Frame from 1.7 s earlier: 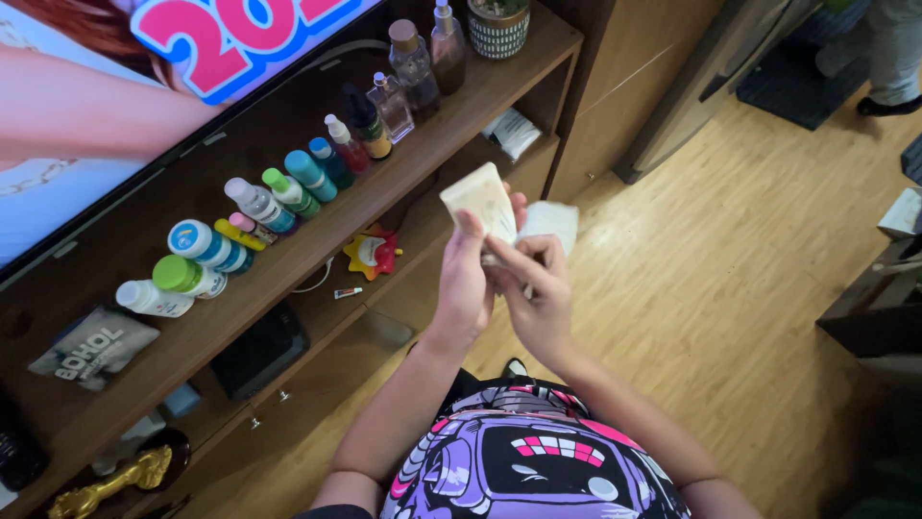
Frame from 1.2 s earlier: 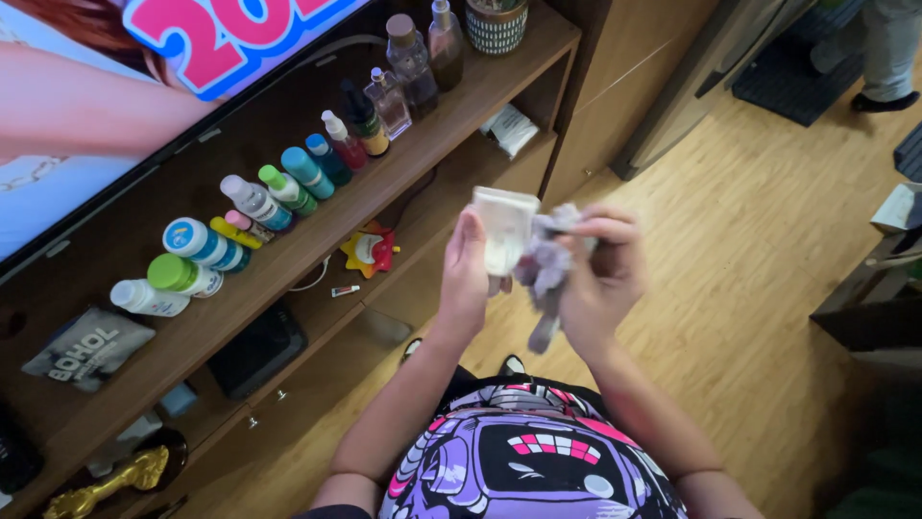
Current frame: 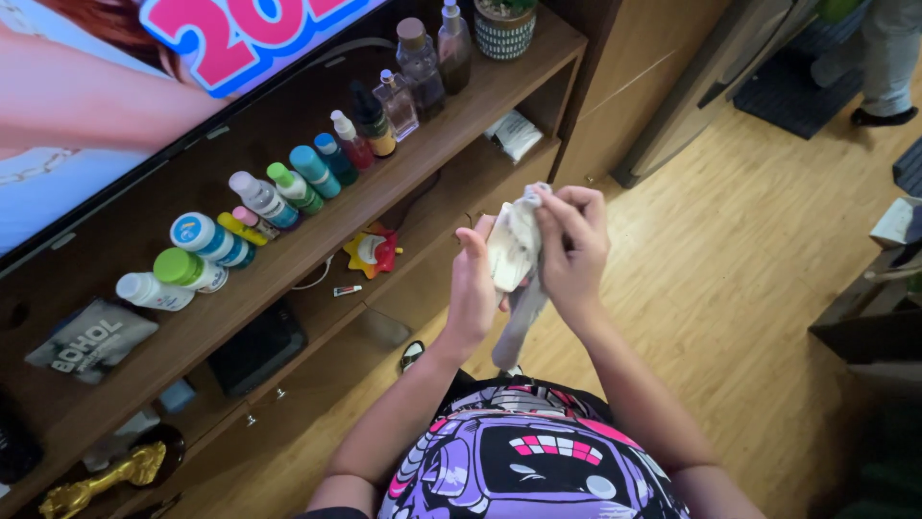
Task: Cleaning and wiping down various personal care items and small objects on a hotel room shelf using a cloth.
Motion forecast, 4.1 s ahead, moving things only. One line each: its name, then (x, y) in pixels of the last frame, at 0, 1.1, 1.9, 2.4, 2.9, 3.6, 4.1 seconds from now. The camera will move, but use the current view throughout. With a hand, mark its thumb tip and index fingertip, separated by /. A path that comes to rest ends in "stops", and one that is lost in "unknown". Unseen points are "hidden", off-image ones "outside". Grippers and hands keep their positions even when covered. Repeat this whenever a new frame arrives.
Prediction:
cream-colored tube: (506, 251) (496, 228) (489, 213) (404, 231) (216, 305) (99, 360) (54, 360)
gray cleaning cloth: (524, 268) (549, 275) (514, 297) (466, 284) (348, 322) (256, 376) (234, 384)
gray BOHOL zip pouch: (91, 342) (91, 342) (91, 342) (91, 342) (91, 342) (118, 359) (89, 379)
left hand: (457, 225)/(521, 231) (487, 222)/(487, 220) (508, 256)/(489, 224) (445, 265)/(424, 239) (286, 307)/(276, 298) (183, 347)/(160, 306) (160, 362)/(139, 327)
right hand: (540, 208)/(535, 188) (551, 217)/(558, 193) (506, 222)/(505, 220) (436, 239)/(440, 229) (297, 305)/(294, 295) (197, 342)/(209, 336) (169, 337)/(173, 334)

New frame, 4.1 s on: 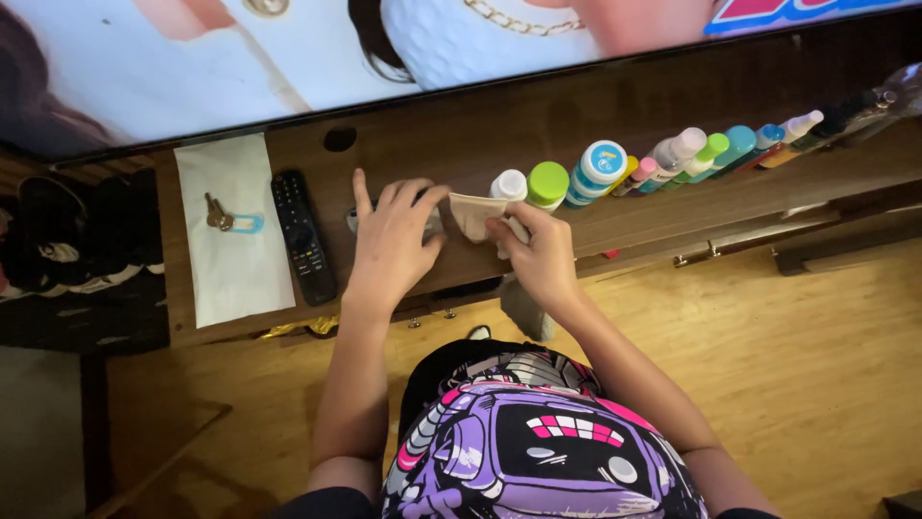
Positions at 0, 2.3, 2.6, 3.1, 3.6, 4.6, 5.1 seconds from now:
gray cleaning cloth: (524, 306) (661, 316) (642, 333) (702, 330) (867, 337) (887, 379) (892, 386)
red and yellow star-shaped pouch: hidden hidden hidden (652, 256) (717, 279) outside outside
gray BOHOL zip pouch: (392, 221) (410, 239) stops
left hand: (440, 237)/(445, 195) (609, 284)/(612, 267) (601, 295)/(600, 247) (623, 268)/(629, 253) (757, 352)/(770, 344) (895, 356)/(901, 300) (870, 345)/(880, 316)
right hand: (485, 226)/(492, 225) (691, 295)/(686, 292) (688, 303)/(681, 302) (750, 322)/(736, 318) (823, 345)/(796, 301) (810, 398)/(848, 344) (904, 360)/(884, 346)

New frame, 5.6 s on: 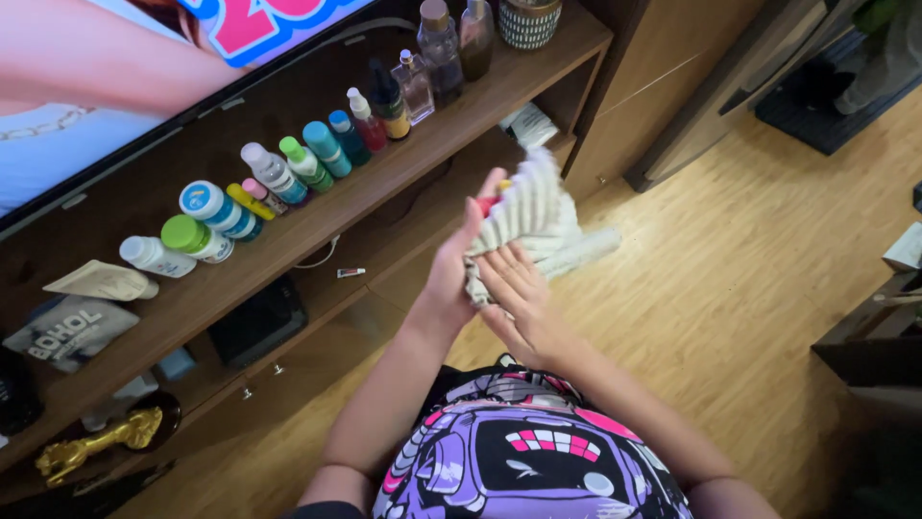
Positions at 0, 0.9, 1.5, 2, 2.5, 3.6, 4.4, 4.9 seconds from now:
gray cleaning cloth: (533, 225) (514, 205) (514, 200) (536, 211) (522, 225) (522, 208) (550, 264) (572, 229)
red and yellow star-shaped pouch: (491, 206) (484, 203) (521, 255) (514, 237) (507, 221) (498, 196) (517, 220) (510, 205)
left hand: (455, 197)/(489, 169) (460, 202)/(499, 168) (518, 259)/(552, 263) (474, 222)/(504, 198) (498, 247)/(517, 220) (494, 210)/(516, 178) (527, 235)/(524, 217) (499, 222)/(508, 169)
right hand: (485, 302)/(476, 258) (478, 297)/(481, 230) (541, 220)/(539, 175) (479, 276)/(484, 207) (517, 244)/(538, 177) (489, 290)/(507, 206) (571, 203)/(564, 215) (514, 243)/(512, 206)

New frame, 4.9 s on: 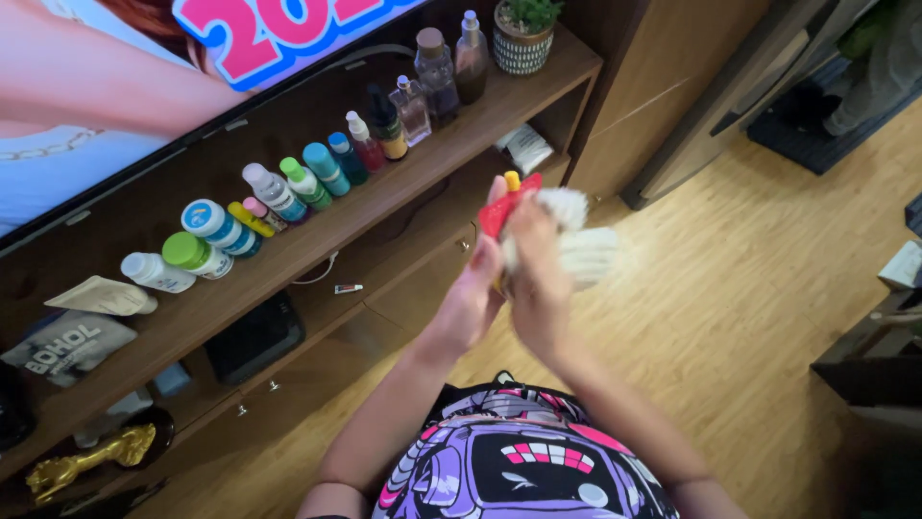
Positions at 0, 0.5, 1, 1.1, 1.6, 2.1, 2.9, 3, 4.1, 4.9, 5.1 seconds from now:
gray cleaning cloth: (565, 239) (548, 221) (507, 254) (508, 263) (545, 236) (511, 266) (522, 245) (529, 239) (511, 259) (579, 262) (554, 250)
red and yellow star-shaped pouch: (504, 216) (500, 231) (489, 221) (489, 222) (466, 226) (478, 224) (490, 213) (490, 214) (493, 216) (527, 243) (534, 213)
left hand: (493, 232)/(503, 182) (473, 237)/(508, 188) (465, 221)/(495, 209) (462, 220)/(490, 212) (432, 216)/(468, 187) (465, 225)/(455, 176) (456, 233)/(481, 180) (480, 258)/(503, 198) (451, 233)/(483, 171) (504, 216)/(523, 208) (491, 223)/(502, 188)
right hand: (509, 253)/(506, 217) (507, 235)/(511, 188) (511, 231)/(514, 205) (516, 219)/(512, 233) (497, 273)/(476, 262) (528, 242)/(529, 229) (475, 288)/(477, 236) (502, 252)/(504, 192) (488, 284)/(511, 215) (579, 221)/(566, 208) (516, 244)/(513, 215)

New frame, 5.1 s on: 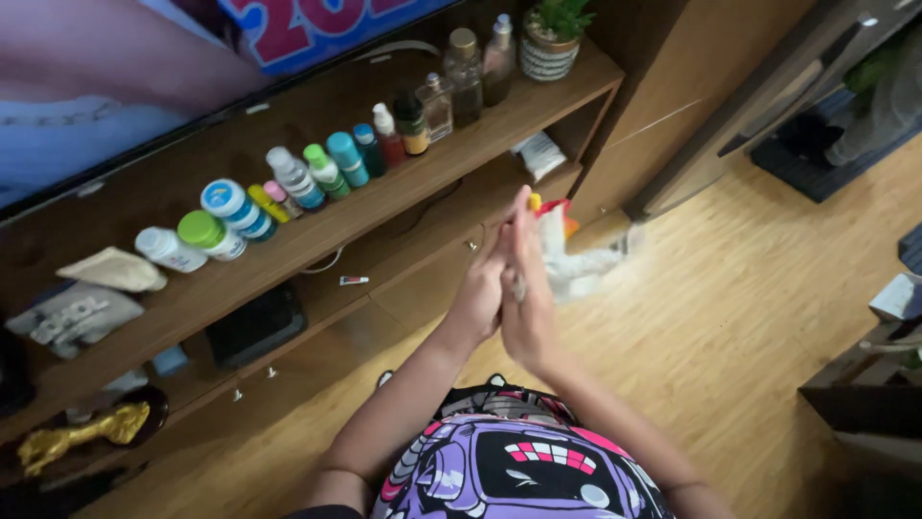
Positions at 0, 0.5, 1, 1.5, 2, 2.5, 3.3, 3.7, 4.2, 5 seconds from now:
gray cleaning cloth: (569, 262) (483, 244) (378, 317) (352, 307) (315, 302) (375, 314) (611, 198) (588, 186) (576, 171) (576, 110)
red and yellow star-shaped pouch: (550, 223) (467, 200) (323, 241) (273, 256) (236, 263) (325, 264) (567, 129) (552, 111) (534, 110) (523, 106)
small plant in patterned pot: (552, 43) (552, 43) (552, 43) (552, 43) (552, 43) (552, 43) (552, 43) (552, 43) (552, 43) (537, 15)
left hand: (507, 229)/(520, 196) (441, 247)/(462, 226) (307, 240)/(306, 235) (248, 247)/(243, 249) (181, 242)/(188, 256) (315, 274)/(292, 274) (541, 129)/(535, 139) (527, 107)/(527, 121) (506, 101)/(509, 107) (509, 121)/(500, 101)
right hand: (532, 252)/(532, 223) (442, 264)/(434, 215) (358, 253)/(354, 237) (320, 247)/(325, 246) (294, 249)/(302, 247) (371, 266)/(379, 263) (587, 146)/(597, 155) (581, 124)/(578, 134) (556, 122)/(561, 131) (523, 52)/outside

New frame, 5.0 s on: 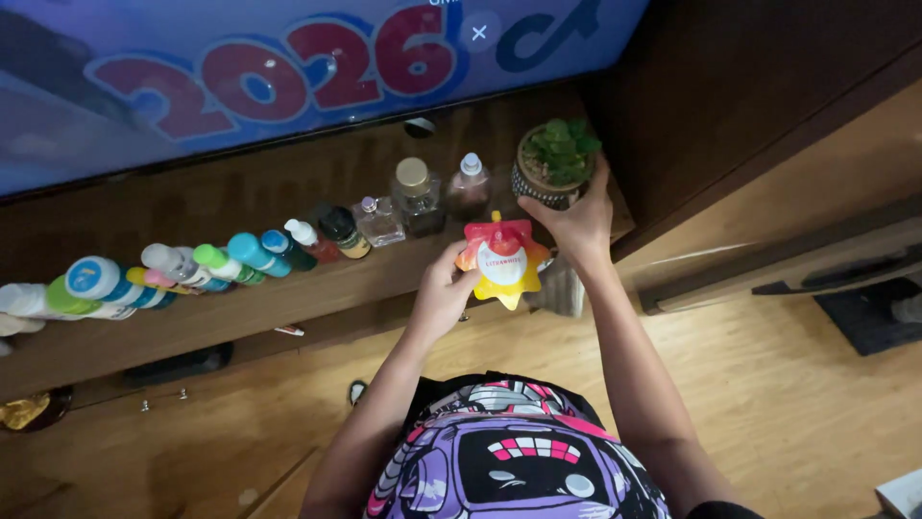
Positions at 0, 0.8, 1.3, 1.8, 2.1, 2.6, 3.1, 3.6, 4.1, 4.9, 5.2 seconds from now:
gray cleaning cloth: (559, 288) (597, 308) (554, 309) (534, 314) (529, 316) (520, 309) (526, 331) (520, 334) (508, 344) (323, 425) (347, 393)
red and yellow star-shaped pouch: (501, 261) (531, 244) (536, 221) (514, 210) (509, 211) (518, 208) (526, 240) (507, 234) (503, 255) stops
small plant in patterned pot: (552, 167) (583, 178) (583, 178) (583, 178) (583, 178) (583, 178) (583, 178) (583, 178) (583, 178) (583, 178) hidden
left hand: (479, 274)/(479, 244) (507, 254)/(502, 229) (516, 275)/(494, 234) (526, 283)/(511, 242) (524, 287)/(508, 246) (470, 219)/(468, 170) (467, 204)/(467, 178) (458, 199)/(462, 174) (502, 286)/(496, 244) (325, 420)/(337, 398) (302, 402)/(302, 384)
right hand: (520, 205)/(594, 152) (578, 237)/(610, 234) (562, 244)/(570, 238) (532, 228)/(540, 223) (522, 233)/(533, 227) (538, 228)/(544, 225) (555, 247)/(557, 245) (532, 258)/(543, 242) (535, 267)/(524, 271) (344, 435)/(343, 398) (340, 384)/(352, 374)

